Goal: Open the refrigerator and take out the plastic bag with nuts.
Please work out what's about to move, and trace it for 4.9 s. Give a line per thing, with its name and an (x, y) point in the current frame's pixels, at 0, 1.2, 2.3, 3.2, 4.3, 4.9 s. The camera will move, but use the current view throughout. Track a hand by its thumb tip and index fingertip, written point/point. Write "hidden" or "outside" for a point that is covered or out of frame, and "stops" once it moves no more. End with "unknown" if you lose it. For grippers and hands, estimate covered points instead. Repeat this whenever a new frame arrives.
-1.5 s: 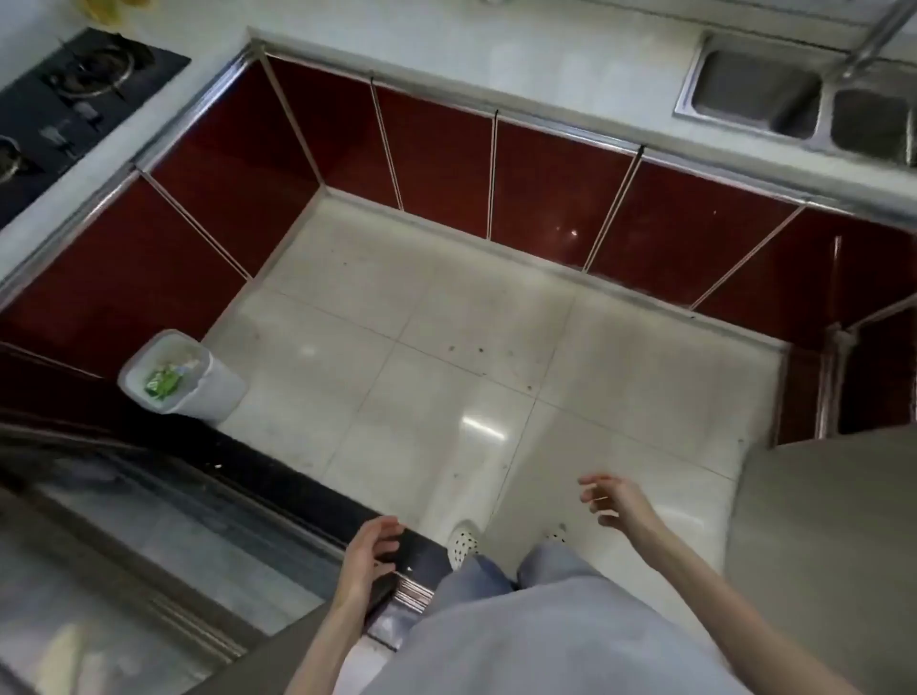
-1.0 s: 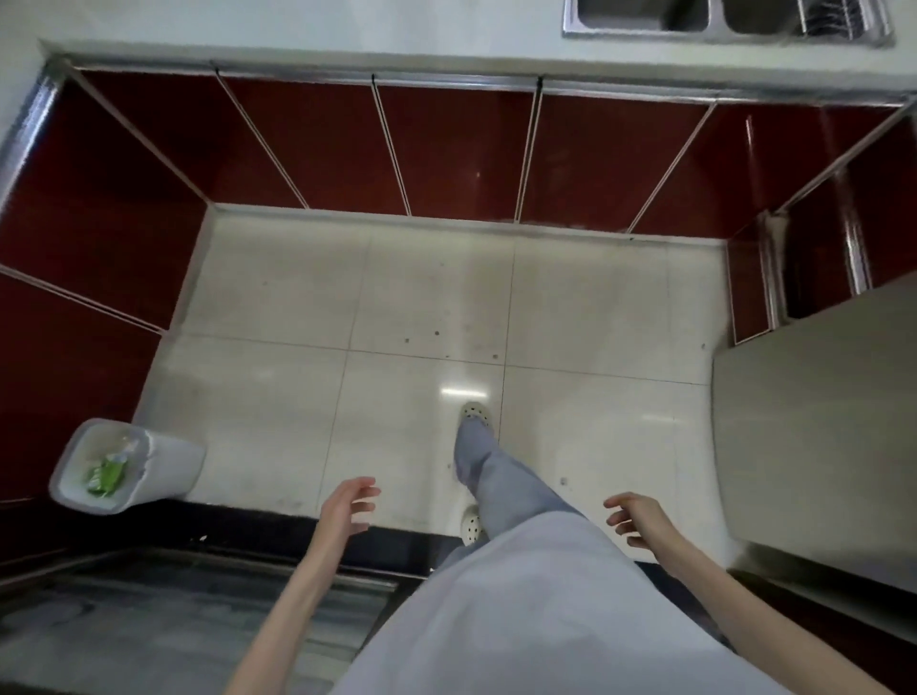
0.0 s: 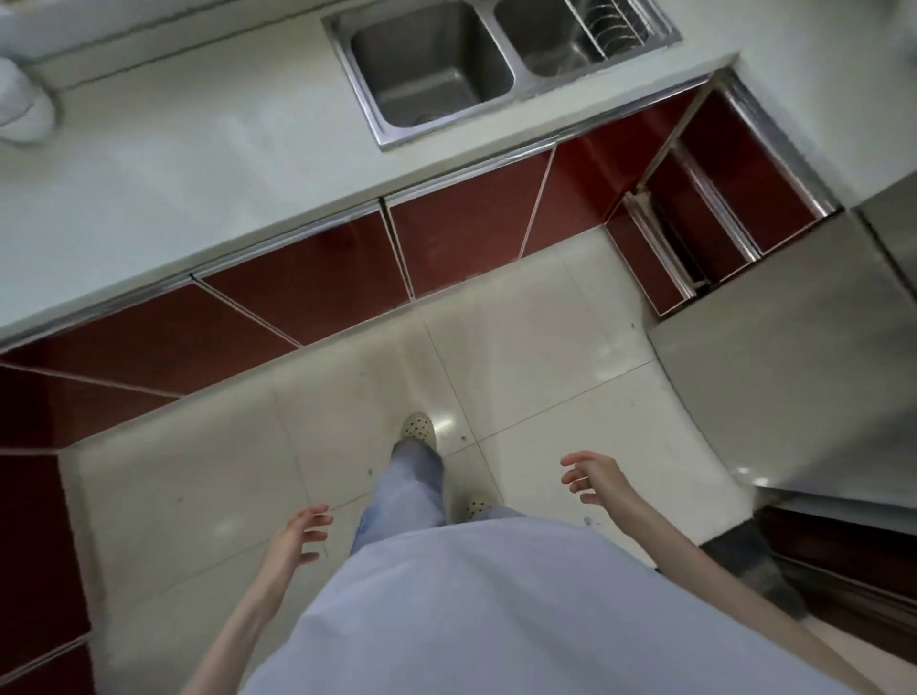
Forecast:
stainless steel upper refrigerator door: (894, 226) (894, 226) outside outside outside outside
left hand: (309, 519)/(328, 513) (540, 216)/(548, 227) outside outside outside outside
right hand: (583, 476)/(563, 470) (678, 420)/(665, 409) outside outside outside outside

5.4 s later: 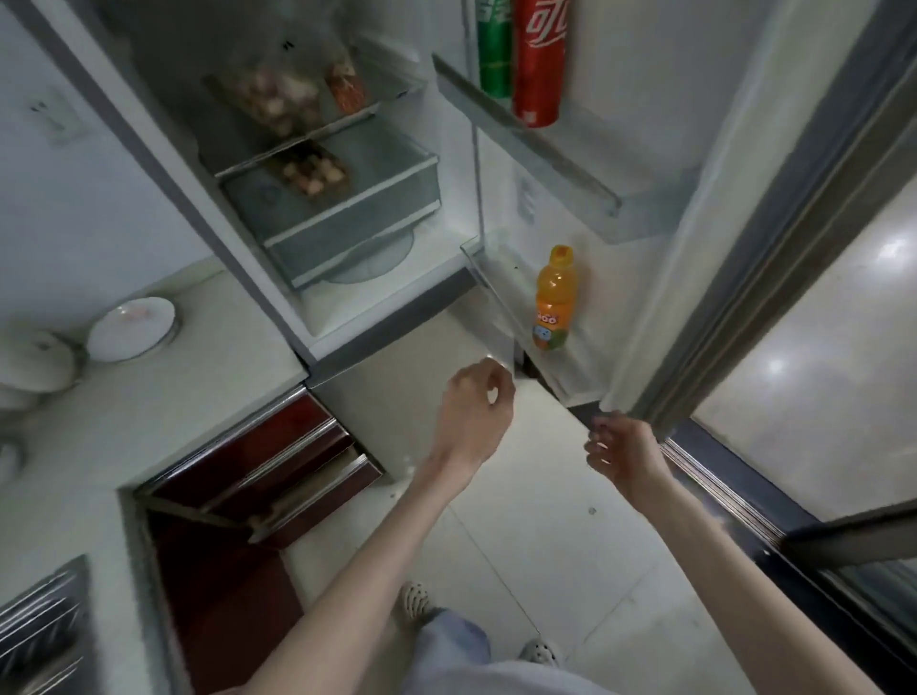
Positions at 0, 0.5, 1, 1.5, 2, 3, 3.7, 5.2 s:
clear plastic bag of nuts: (342, 75) (342, 75) (342, 75) (342, 75) (342, 75) (342, 75) (340, 79) (624, 432)
left hand: (501, 378)/(508, 387) (315, 505)/(333, 503) (302, 530)/(312, 532) (291, 507)/(306, 502) (308, 398)/(321, 391) (272, 180)/(283, 167) (274, 218)/(287, 207) (509, 384)/(520, 385)
right hand: (596, 429)/(593, 424) (521, 481)/(506, 485) (544, 550)/(532, 554) (509, 453)/(498, 460) (444, 336)/(430, 338) (318, 43)/(327, 23) (329, 31)/(332, 31) (646, 410)/(642, 416)

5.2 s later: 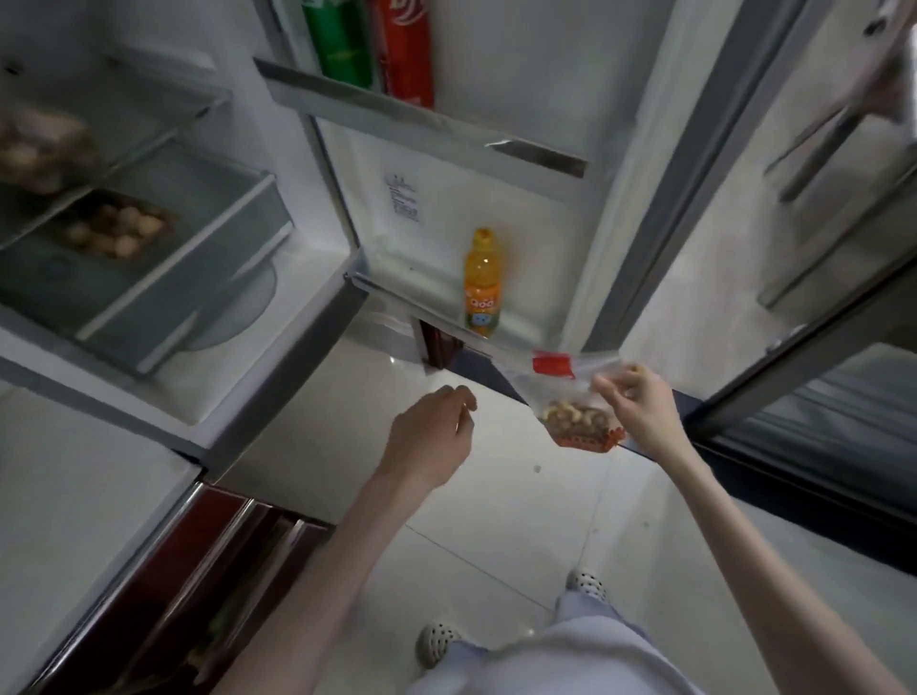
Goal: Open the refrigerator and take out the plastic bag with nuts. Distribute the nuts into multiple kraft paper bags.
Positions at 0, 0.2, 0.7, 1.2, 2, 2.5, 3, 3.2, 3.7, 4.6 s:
stainless steel upper refrigerator door: (502, 158) (502, 158) (521, 123) (372, 156) (142, 142) (81, 152) (118, 360) (118, 360) hidden hidden
clear plastic bag of nuts: (573, 404) (623, 374) (625, 328) (560, 428) (263, 414) (173, 385) (132, 607) outside outside outside
left hand: (463, 404)/(473, 400) (614, 348)/(618, 345) (673, 279)/(670, 277) (611, 330)/(560, 336) (81, 422)/(55, 431) outside outside outside outside (754, 537)/(746, 548)
right hand: (592, 380)/(589, 386) (653, 339)/(645, 352) (667, 284)/(663, 295) (586, 391)/(566, 390) (212, 387)/(227, 398) (105, 357)/(119, 364) (37, 604)/(53, 599) (56, 686)/(72, 680) outside (528, 694)/(513, 672)

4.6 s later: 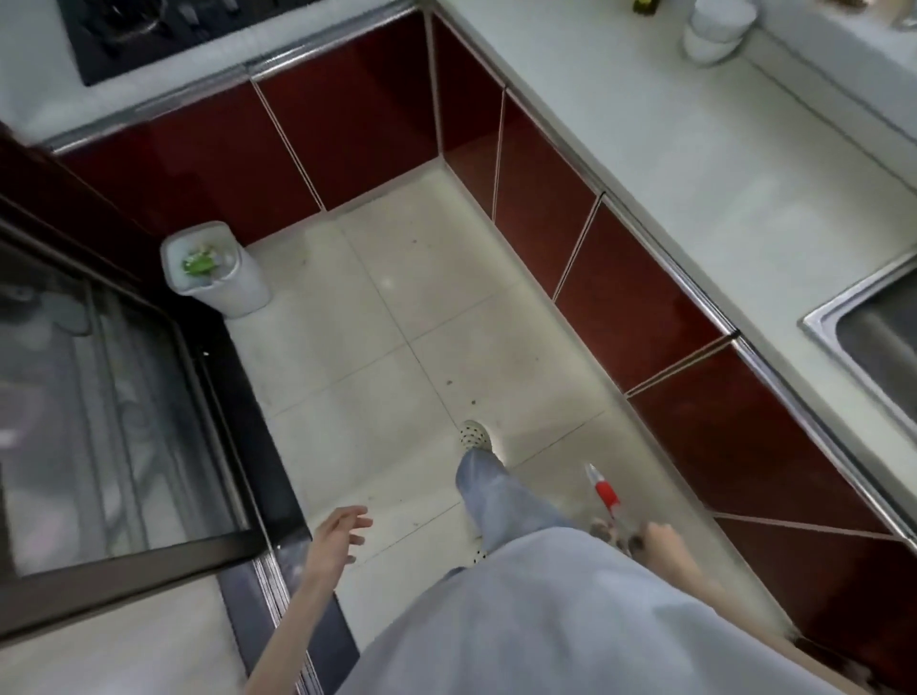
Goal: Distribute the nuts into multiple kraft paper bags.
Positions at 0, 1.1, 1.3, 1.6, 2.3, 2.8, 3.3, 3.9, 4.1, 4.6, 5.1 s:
clear plastic bag of nuts: (613, 516) (481, 285) (475, 277) (474, 209) outside outside outside outside outside stops
left hand: (352, 522)/(367, 517) (254, 213)/(265, 214) (276, 171)/(284, 171) (332, 105)/(341, 107) outside outside outside outside outside outside outside
right hand: (629, 546)/(638, 572) (481, 276)/(476, 287) (471, 269)/(463, 277) (474, 190)/(465, 195) outside outside outside outside outside outside outside

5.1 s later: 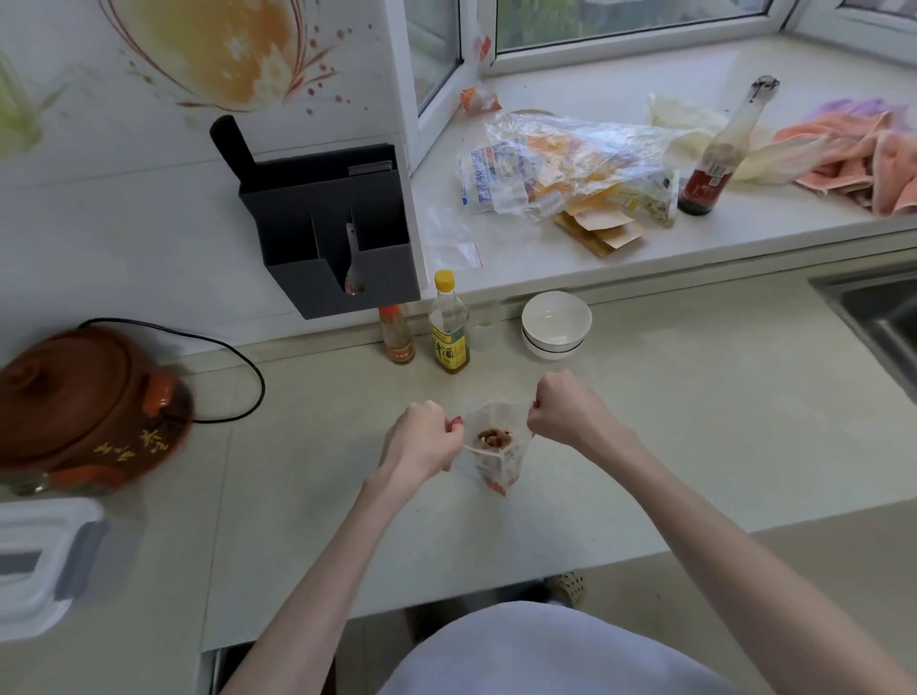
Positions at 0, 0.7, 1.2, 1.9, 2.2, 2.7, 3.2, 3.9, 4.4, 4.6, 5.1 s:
clear plastic bag of nuts: (496, 446) (540, 424) (551, 426) stops
kraft paper bag: (600, 218) (600, 218) (600, 218) (602, 212) (603, 211) (593, 274) (530, 318) (441, 377) (413, 437) (414, 422) (447, 423)
left hand: (451, 416)/(441, 454) (509, 399)/(500, 435) (527, 362)/(518, 402) (522, 335)/(533, 349) (537, 324)/(547, 334) (549, 296)/(560, 290) (501, 302)/(512, 291) (415, 365)/(445, 356) (387, 421)/(410, 413) (389, 401)/(413, 390) (428, 397)/(440, 378)
right hand: (549, 407)/(559, 413) (595, 392)/(611, 392) (615, 349)/(615, 361) (622, 229)/(617, 230) (620, 225)/(619, 224) (643, 279)/(645, 287) (580, 313)/(579, 322) (418, 354)/(422, 382) (380, 408)/(404, 438) (389, 390)/(396, 422) (423, 385)/(428, 410)

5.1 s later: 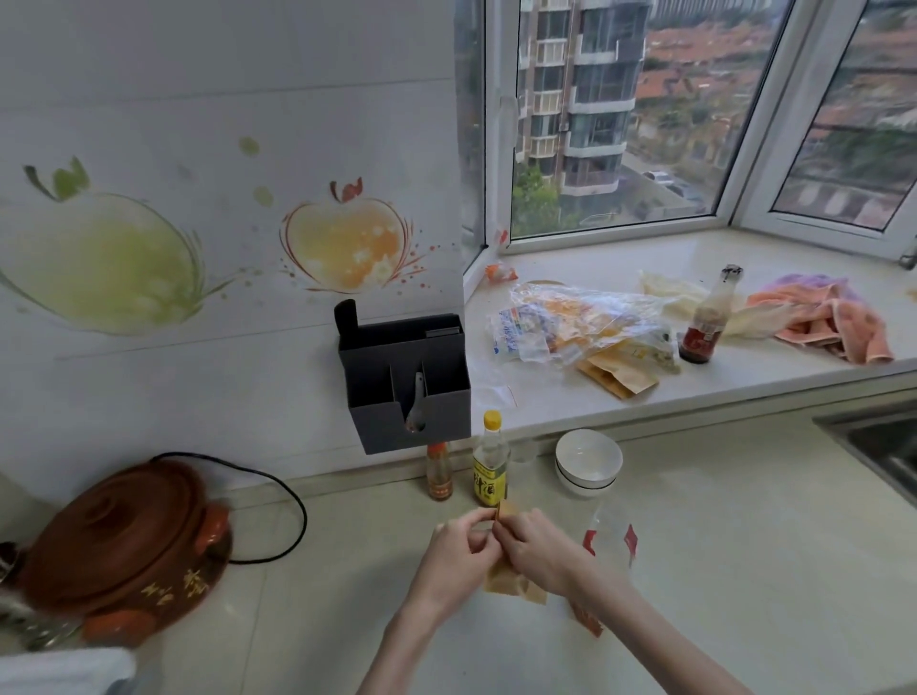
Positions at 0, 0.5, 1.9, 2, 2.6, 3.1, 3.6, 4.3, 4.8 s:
kraft paper bag: (512, 559) (502, 557) (461, 540) (461, 534) (445, 535) (380, 516) (345, 502) (342, 479) (361, 469)
left hand: (497, 530)/(504, 512) (487, 520)/(490, 537) (461, 530)/(466, 480) (459, 527)/(475, 488) (496, 576)/(451, 491) (407, 512)/(396, 498) (383, 507)/(373, 487) (383, 487)/(371, 466) (393, 484)/(384, 462)
right hand: (491, 518)/(494, 544) (485, 516)/(495, 546) (464, 522)/(484, 551) (468, 519)/(489, 546) (461, 508)/(475, 536) (455, 463)/(450, 479) (418, 386)/(414, 388) (415, 392)/(412, 388) (413, 387)/(408, 383)

